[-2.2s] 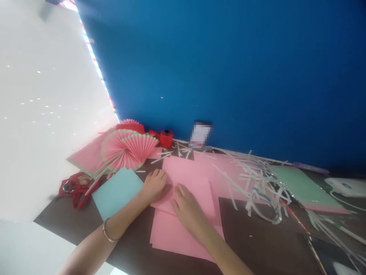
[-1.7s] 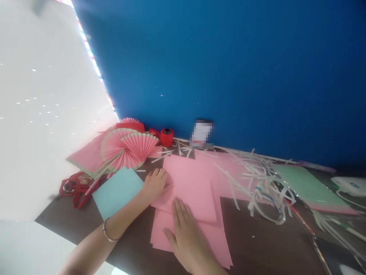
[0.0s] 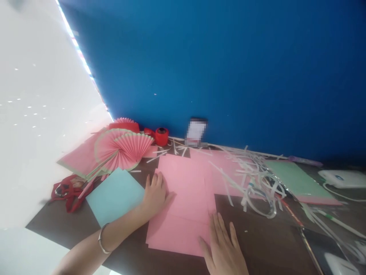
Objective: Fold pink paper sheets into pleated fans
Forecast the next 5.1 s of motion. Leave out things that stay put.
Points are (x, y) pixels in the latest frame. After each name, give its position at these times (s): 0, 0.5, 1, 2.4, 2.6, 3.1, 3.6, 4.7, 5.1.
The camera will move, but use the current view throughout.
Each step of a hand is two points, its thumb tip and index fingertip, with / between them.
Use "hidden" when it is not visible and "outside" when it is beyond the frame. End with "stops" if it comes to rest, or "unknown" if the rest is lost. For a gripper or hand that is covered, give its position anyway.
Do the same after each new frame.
pink paper sheet with a centre crease: (184, 198) (184, 197) (184, 195) (183, 194) (183, 192) (185, 190) (184, 187) (184, 189) (188, 187)
left hand: (172, 191)/(165, 177) (172, 190)/(166, 177) (184, 201)/(187, 186) (173, 185)/(179, 179) (175, 186)/(178, 184) (178, 192)/(183, 192) (170, 185)/(176, 185) (178, 193)/(184, 191) (177, 193)/(182, 191)
right hand: (200, 238)/(207, 212) (194, 220)/(184, 213) (195, 195)/(187, 188) (197, 191)/(187, 187) (194, 192)/(187, 187) (187, 198)/(185, 198) (196, 198)/(193, 200) (192, 198)/(185, 195) (203, 197)/(193, 195)

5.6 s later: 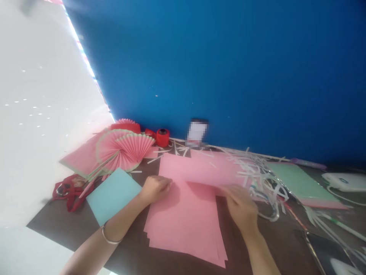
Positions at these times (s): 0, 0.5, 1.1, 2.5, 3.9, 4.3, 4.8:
pink paper sheet with a centre crease: (200, 174) (188, 183) (191, 183) (180, 189) (192, 208) (186, 207) (183, 207)
left hand: (169, 183)/(172, 185) (169, 175)/(172, 171) (166, 172)/(170, 174) (152, 160)/(163, 160) (167, 176)/(169, 171) (168, 176)/(170, 174) (168, 176)/(169, 177)
right hand: (228, 192)/(219, 188) (200, 197)/(197, 188) (217, 187)/(217, 188) (209, 191)/(209, 180) (218, 188)/(216, 189) (211, 184)/(208, 180) (173, 177)/(173, 183)

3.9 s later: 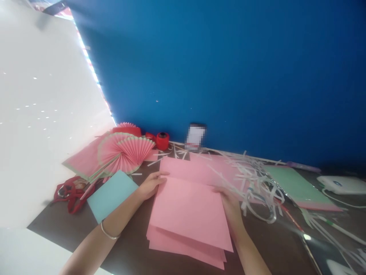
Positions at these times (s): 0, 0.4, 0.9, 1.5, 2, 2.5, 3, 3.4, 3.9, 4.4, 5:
pink paper sheet with a centre crease: (191, 209) (185, 208) (182, 208) (184, 208) (184, 207) (184, 207) (185, 209) (195, 205) (191, 208) (197, 205) (184, 197)
left hand: (166, 178)/(169, 173) (167, 178)/(170, 176) (168, 177)/(169, 179) (166, 176)/(166, 180) (164, 175)/(166, 178) (166, 177)/(167, 180) (167, 182)/(169, 182) (163, 176)/(165, 178) (166, 185)/(168, 189) (168, 183)/(170, 180) (169, 181)/(166, 173)
right hand: (216, 190)/(214, 191) (209, 185)/(206, 182) (173, 179)/(173, 185) (195, 186)/(198, 189) (213, 186)/(210, 183) (212, 194)/(211, 196) (212, 192)/(208, 190) (227, 190)/(224, 189) (218, 190)/(215, 191) (230, 188)/(227, 188) (189, 210)/(188, 190)

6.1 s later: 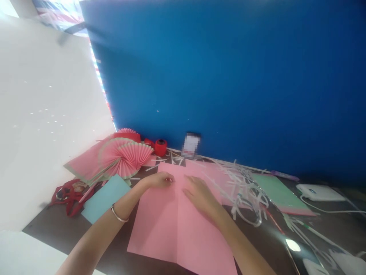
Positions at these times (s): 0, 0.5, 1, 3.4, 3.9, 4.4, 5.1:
pink paper sheet with a centre crease: (178, 218) (177, 220) (177, 221) hidden (176, 209) stops
right hand: (189, 186)/(184, 178) (183, 185)/(179, 186) (184, 186)/(180, 188) unknown

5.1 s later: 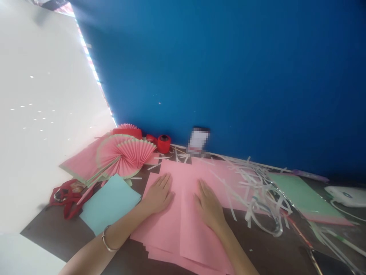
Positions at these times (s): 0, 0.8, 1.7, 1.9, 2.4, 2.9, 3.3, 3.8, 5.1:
pink paper sheet with a centre crease: (181, 212) (182, 208) (183, 201) (184, 202) (183, 200) (185, 197) (185, 196) (185, 197) (183, 192)
right hand: (196, 194)/(199, 178) (201, 196)/(201, 180) (202, 192)/(203, 179) (202, 193)/(203, 179) (205, 195)/(204, 180) (203, 196)/(205, 180) stops

